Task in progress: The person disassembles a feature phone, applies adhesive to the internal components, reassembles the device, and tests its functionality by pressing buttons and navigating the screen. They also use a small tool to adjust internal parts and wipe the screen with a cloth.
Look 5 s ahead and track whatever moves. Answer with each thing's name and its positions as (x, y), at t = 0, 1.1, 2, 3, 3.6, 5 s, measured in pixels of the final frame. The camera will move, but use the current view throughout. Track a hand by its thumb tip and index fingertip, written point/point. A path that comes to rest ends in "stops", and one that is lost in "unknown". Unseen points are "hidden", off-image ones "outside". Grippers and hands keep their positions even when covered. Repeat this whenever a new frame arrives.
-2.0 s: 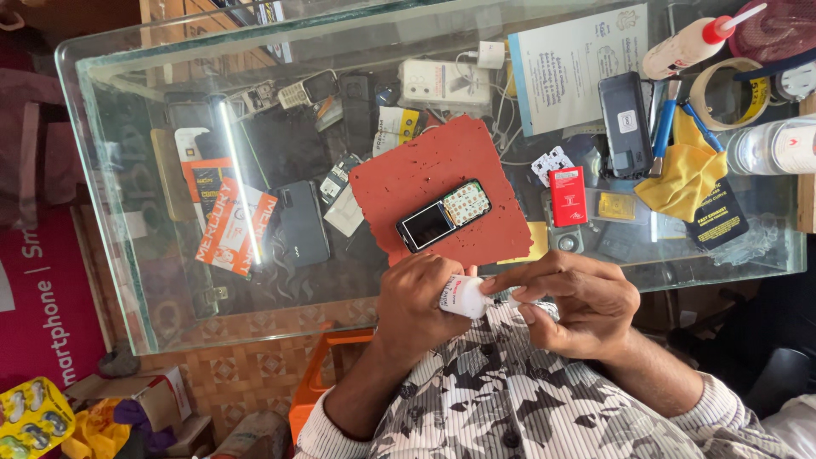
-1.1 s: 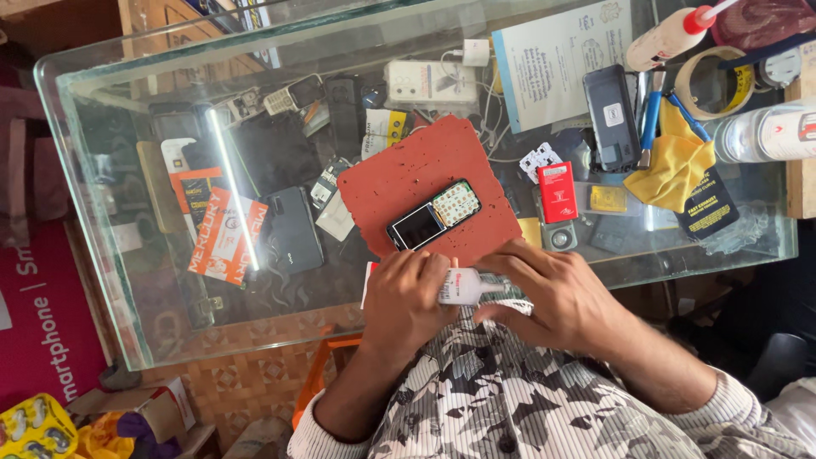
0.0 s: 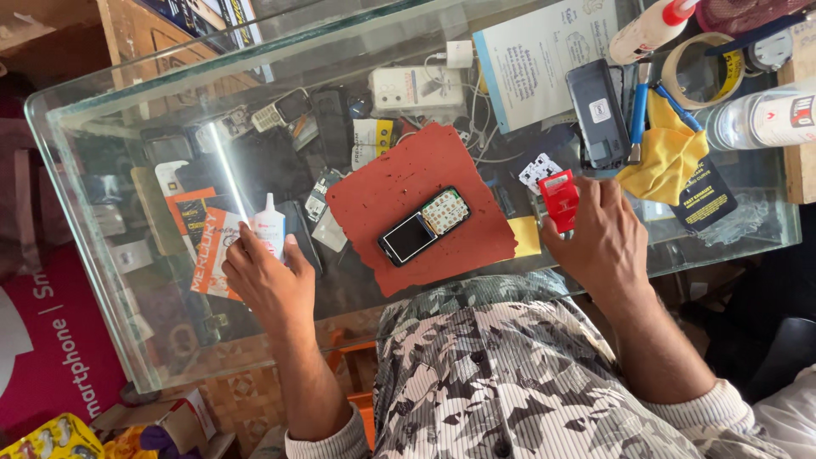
red and white glue tube: (267, 240) (265, 260) stops
feature phone body: (425, 226) (430, 220) (472, 264) (479, 266) stops
white keypad membrane: (539, 171) (483, 221) (483, 255) (488, 259) (489, 265) (488, 267)
left hand: (292, 239)/(239, 225) (438, 240)/(416, 207) (481, 271)/(489, 233) (477, 264)/(494, 239) (478, 271)/(492, 239) (477, 270)/(495, 243)
right hand: (546, 217)/(574, 180) (495, 228)/(489, 203) (510, 242)/(513, 232) (514, 241)/(524, 229) stops

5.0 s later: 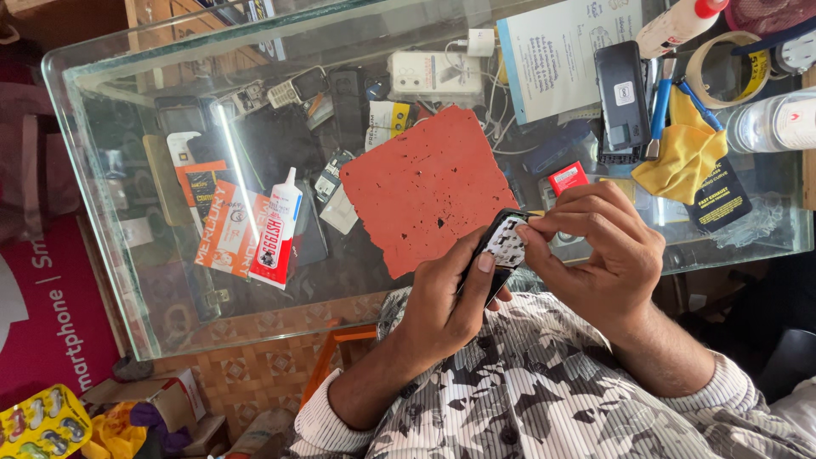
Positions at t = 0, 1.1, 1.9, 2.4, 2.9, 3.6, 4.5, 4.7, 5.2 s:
feature phone body: (492, 255) (499, 263) (500, 259) (510, 260) (511, 253) (491, 248) (500, 256) (499, 257) (476, 243)
white keypad membrane: (507, 242) (512, 249) (513, 245) (523, 251) (526, 241) (497, 229) (509, 244) (508, 247) (487, 234)
left hand: (488, 255)/(507, 230) (493, 261)/(508, 242) (495, 259)/(508, 235) (510, 268)/(515, 229) (508, 263)/(513, 225) (480, 245)/(498, 232) (497, 261)/(502, 232) (495, 261)/(503, 235) (477, 246)/(483, 229)
right hand: (524, 224)/(540, 219) (544, 235)/(533, 224) (539, 232)/(534, 225) (522, 246)/(526, 233) (508, 254)/(510, 235) (518, 231)/(513, 214) (525, 236)/(523, 222) (524, 236)/(523, 226) (509, 228)/(504, 214)

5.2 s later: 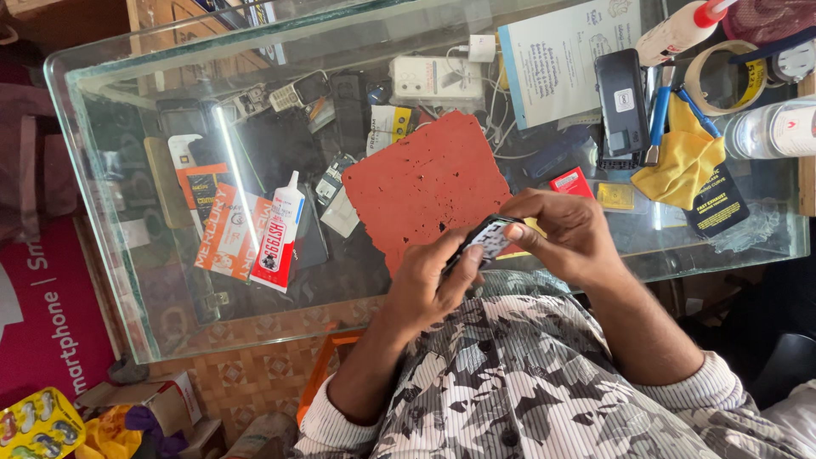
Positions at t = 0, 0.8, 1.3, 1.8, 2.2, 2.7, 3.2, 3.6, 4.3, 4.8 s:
feature phone body: (477, 247) (472, 246) (464, 199) (432, 218) (432, 218) (449, 226) (465, 230) (463, 227) (430, 228) (422, 234)
white keypad membrane: (488, 238) (487, 240) (484, 219) hidden hidden hidden hidden hidden hidden (416, 261)
red phone battery: (573, 185) (573, 185) (573, 185) (573, 185) (570, 196) (529, 215) (472, 251) (463, 239) (436, 234) hidden
dark phone back cover with white sticker: (622, 101) (622, 101) (622, 101) (622, 101) (622, 101) (622, 101) (622, 101) (622, 101) (623, 94) (549, 163)
left hand: (479, 250)/(484, 234) (467, 254)/(475, 236) (450, 221)/(458, 196) (402, 201)/(463, 192) (401, 198)/(464, 193) (419, 200)/(488, 200) (433, 210)/(486, 216) (431, 210)/(485, 215) (404, 212)/(442, 202) (392, 217)/(425, 207)
right hand: (510, 232)/(505, 218) (502, 242)/(498, 208) (495, 232)/(505, 211) (524, 232)/(544, 199) (563, 211)/(583, 183) (545, 210)/(531, 181) (486, 253)/(489, 224) (470, 251)/(462, 223) (608, 141)/(615, 141) (592, 141)/(633, 121)

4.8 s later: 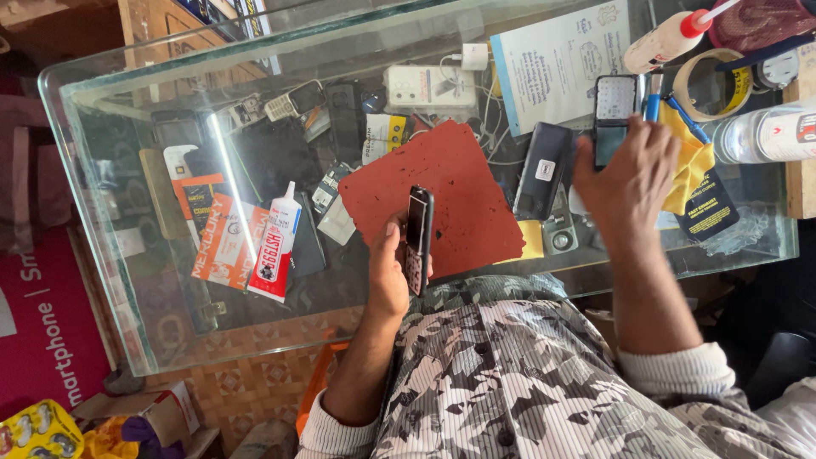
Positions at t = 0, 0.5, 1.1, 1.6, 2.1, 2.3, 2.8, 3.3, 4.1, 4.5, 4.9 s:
feature phone body: (418, 241) (446, 241) (393, 239) (437, 252) (457, 250) (470, 251) (477, 245) (483, 242) (459, 245) (488, 250) (484, 242)
white keypad membrane: (413, 268) (441, 272) (396, 270) (433, 282) (449, 281) (461, 282) hidden hidden (458, 281) (491, 289) (488, 277)
black phone front housing: (613, 117) (593, 124) (479, 222) (481, 215) stops
yellow cloth: (686, 159) (686, 159) (686, 159) (686, 159) (641, 209) (509, 254) (483, 240) (463, 248) (651, 160) (664, 163) (664, 163)
left hand: (388, 225)/(421, 213) (416, 229)/(448, 213) (394, 247)/(394, 215) (438, 258)/(439, 220) (453, 259)/(457, 215) (469, 262)/(473, 218) (473, 265)/(478, 224) (472, 267)/(479, 233) (452, 266)/(451, 204) (481, 282)/(467, 210) (479, 272)/(459, 207)
right hand: (585, 146)/(624, 126) (608, 120)/(620, 116) (504, 236)/(500, 232) (588, 201)/(588, 199) (669, 186)/(678, 198) (527, 246)/(536, 242) (494, 257)/(482, 245) (491, 263)/(476, 252) (651, 161)/(663, 155) (523, 277)/(502, 230) (507, 260)/(487, 236)

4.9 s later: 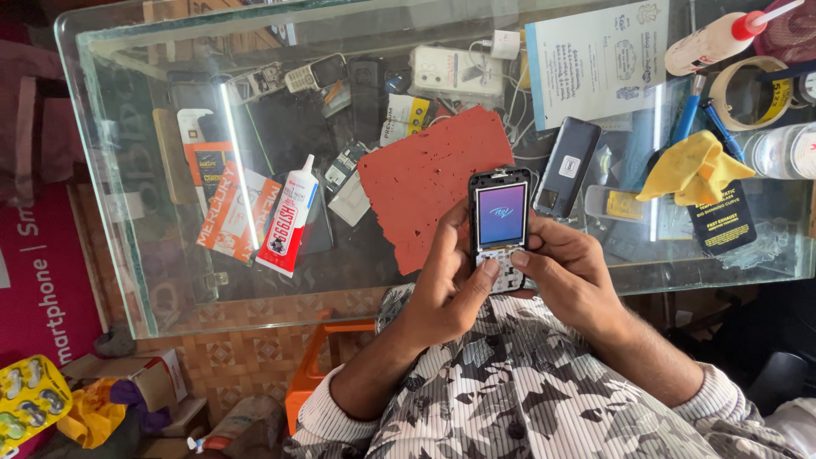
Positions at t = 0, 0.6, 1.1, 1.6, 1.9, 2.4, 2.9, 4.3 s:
feature phone body: (500, 235) (483, 210) (483, 212) (472, 214) (413, 211) (420, 218) (447, 233) (447, 223)
white keypad membrane: (501, 270) (486, 249) (485, 249) (470, 250) (419, 243) (423, 247) (446, 261) (450, 252)
dark phone back cover with white sticker: (567, 167) (567, 167) (567, 167) (567, 167) (569, 160) (637, 165) stops
left hand: (494, 264)/(478, 197) (482, 232)/(466, 175) (474, 236)/(468, 180) (478, 236)/(456, 178) (429, 225)/(414, 189) (426, 224)/(419, 195) (453, 236)/(446, 208) (479, 247)/(445, 198)
right hand: (520, 254)/(503, 229) (497, 231)/(481, 215) (503, 238)/(485, 209) (497, 237)/(481, 210) (528, 220)/(540, 171) (527, 229)/(563, 165) (496, 242)/(535, 170) (518, 236)/(567, 147)

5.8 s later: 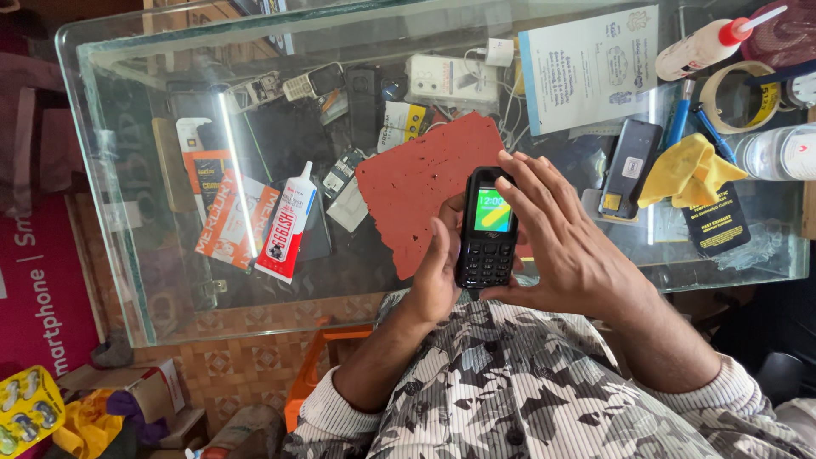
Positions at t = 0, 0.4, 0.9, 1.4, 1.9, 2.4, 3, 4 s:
feature phone body: (488, 229) (473, 218) (476, 208) (487, 216) (495, 219) (523, 241) (506, 264) (508, 227)
black phone front housing: (488, 228) (536, 291) (513, 289) (496, 225) (495, 219) (524, 243) (506, 265) (508, 230)
left hand: (429, 218)/(489, 193) (426, 200)/(478, 191) (423, 195)/(465, 172) (433, 199)/(494, 176) (453, 205)/(497, 179) (503, 242)/(526, 221) (505, 284)/(511, 244) (479, 256)/(484, 221)
right hand: (486, 300)/(501, 180) (531, 366)/(574, 227) (519, 356)/(540, 238) (490, 295)/(528, 192) (484, 284)/(507, 181) (536, 219)/(526, 206) (523, 261)/(522, 234) (512, 239)/(532, 195)

